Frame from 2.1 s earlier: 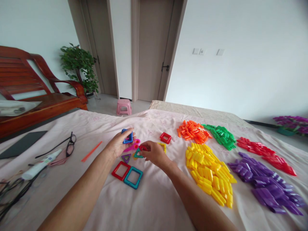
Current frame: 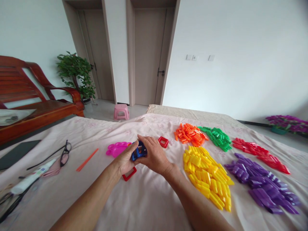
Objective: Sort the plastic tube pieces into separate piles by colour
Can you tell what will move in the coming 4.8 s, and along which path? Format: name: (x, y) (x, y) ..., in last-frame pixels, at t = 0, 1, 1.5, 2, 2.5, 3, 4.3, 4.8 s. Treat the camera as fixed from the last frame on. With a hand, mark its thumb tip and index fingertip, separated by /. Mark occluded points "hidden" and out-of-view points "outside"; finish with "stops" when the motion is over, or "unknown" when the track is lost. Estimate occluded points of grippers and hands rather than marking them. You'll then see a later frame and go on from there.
stack of blue square magnetic tiles: (140, 151) (138, 153) (138, 152) (141, 157) (148, 163) (151, 167) stops
red square magnetic tile: (129, 173) (129, 173) (129, 173) (129, 173) (129, 173) (132, 168) (164, 140) (164, 140)
left hand: (138, 140)/(142, 144) (134, 140)/(141, 145) (134, 139)/(141, 145) (142, 144)/(146, 148) (126, 165)/(124, 162) (131, 159)/(130, 157) (161, 144)/(162, 144) (156, 145)/(158, 139)
right hand: (135, 160)/(137, 136) (135, 161)/(133, 141) (136, 160)/(134, 142) (137, 162)/(135, 143) (151, 171)/(146, 158) (148, 166)/(146, 156) (169, 141)/(167, 143) (171, 138)/(170, 135)

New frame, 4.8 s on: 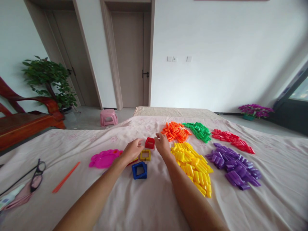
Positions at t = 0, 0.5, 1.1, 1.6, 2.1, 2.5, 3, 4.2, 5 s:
stack of blue square magnetic tiles: (140, 170) (140, 172) (150, 171) (152, 170) stops
yellow square magnetic tiles: (145, 155) (145, 158) (153, 156) stops
red rectangular magnetic tiles: (134, 162) (134, 162) (134, 162) (134, 162) (139, 161) (138, 161) (144, 166) stops
left hand: (142, 148)/(144, 141) (138, 180)/(139, 161) (141, 175)/(145, 158) (133, 159)/(131, 159) (136, 157)/(136, 157) (135, 157)/(134, 158) (139, 166)/(139, 159) (141, 180)/(141, 165) (147, 176)/(149, 158)
right hand: (157, 138)/(156, 135) (148, 157)/(146, 156) (160, 160)/(154, 154) (157, 159)/(151, 157) (157, 159)/(151, 158) (157, 159)/(151, 158) (157, 159)/(151, 159) (158, 158)/(152, 153) (158, 158)/(153, 151)

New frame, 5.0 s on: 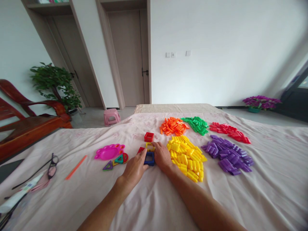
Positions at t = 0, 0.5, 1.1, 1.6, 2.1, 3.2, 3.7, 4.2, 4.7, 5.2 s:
left hand: (145, 165)/(147, 149) (143, 162)/(144, 147) (120, 164)/(123, 154) (120, 161)/(123, 154) (120, 156)/(123, 152) (137, 151)/(138, 147) (137, 151)/(139, 147) (135, 149)/(137, 146) (135, 150)/(134, 145) (137, 150)/(134, 143)

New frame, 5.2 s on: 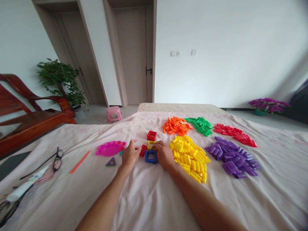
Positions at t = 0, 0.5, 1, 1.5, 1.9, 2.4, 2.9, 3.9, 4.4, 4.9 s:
teal triangle magnetic tile: (121, 153) (121, 153) (121, 153) (127, 153) (130, 153) (132, 151) (132, 151) (132, 151) (132, 151) (135, 149)
red semicircle magnetic tile: (129, 152) (129, 152) (129, 152) (132, 150) (134, 150) (137, 149) (137, 149) (137, 149) (136, 150) (137, 146)
left hand: (139, 148)/(136, 141) (131, 151)/(131, 149) (120, 158)/(123, 149) (124, 156)/(129, 149) (125, 156)/(127, 154) (122, 154)/(125, 149) (120, 154)/(122, 149) (133, 154)/(134, 148) (132, 154)/(131, 151) (136, 151)/(134, 149)

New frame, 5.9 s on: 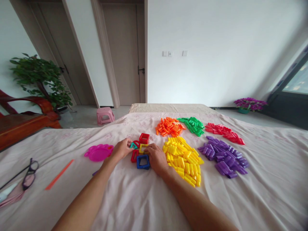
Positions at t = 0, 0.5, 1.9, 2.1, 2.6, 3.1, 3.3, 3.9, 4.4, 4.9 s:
red semicircle magnetic tile: (137, 143) (140, 144) (149, 139) stops
purple triangle magnetic tile: (96, 173) (96, 173) (96, 173) (96, 173) (96, 173) (100, 177) (110, 166) (127, 153) stops
left hand: (133, 149)/(132, 144) (135, 145)/(134, 143) (133, 142)/(136, 136) (135, 143)/(136, 135) (117, 133)/(120, 129) (96, 181)/(106, 174) (111, 169)/(115, 164) (127, 156)/(131, 151) (125, 153)/(129, 150) (97, 148)/(96, 143)
right hand: (149, 153)/(144, 152) (150, 149)/(145, 146) (152, 142)/(148, 138) (147, 150)/(141, 143) (147, 152)/(143, 149) (147, 152)/(142, 150) stops

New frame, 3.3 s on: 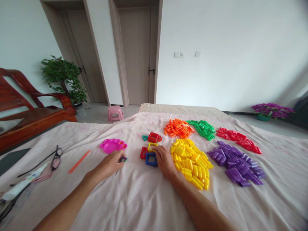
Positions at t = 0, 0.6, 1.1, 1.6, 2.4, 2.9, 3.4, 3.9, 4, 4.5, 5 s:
purple triangle magnetic tile: (122, 159) (137, 150) stops
pink plastic palette tray: (113, 146) (113, 146) (113, 146) (113, 146) (113, 146) (113, 146) (113, 146) (116, 147) (116, 147) (122, 153) (139, 134)
left hand: (122, 162)/(126, 158) (137, 152)/(140, 148) (135, 150)/(139, 147) (111, 142)/(109, 138) (139, 150)/(141, 147) (135, 153)/(139, 148) (136, 154)/(139, 145) (109, 148)/(107, 142) (108, 149)/(107, 142) (115, 150)/(113, 147) (133, 135)/(130, 134)

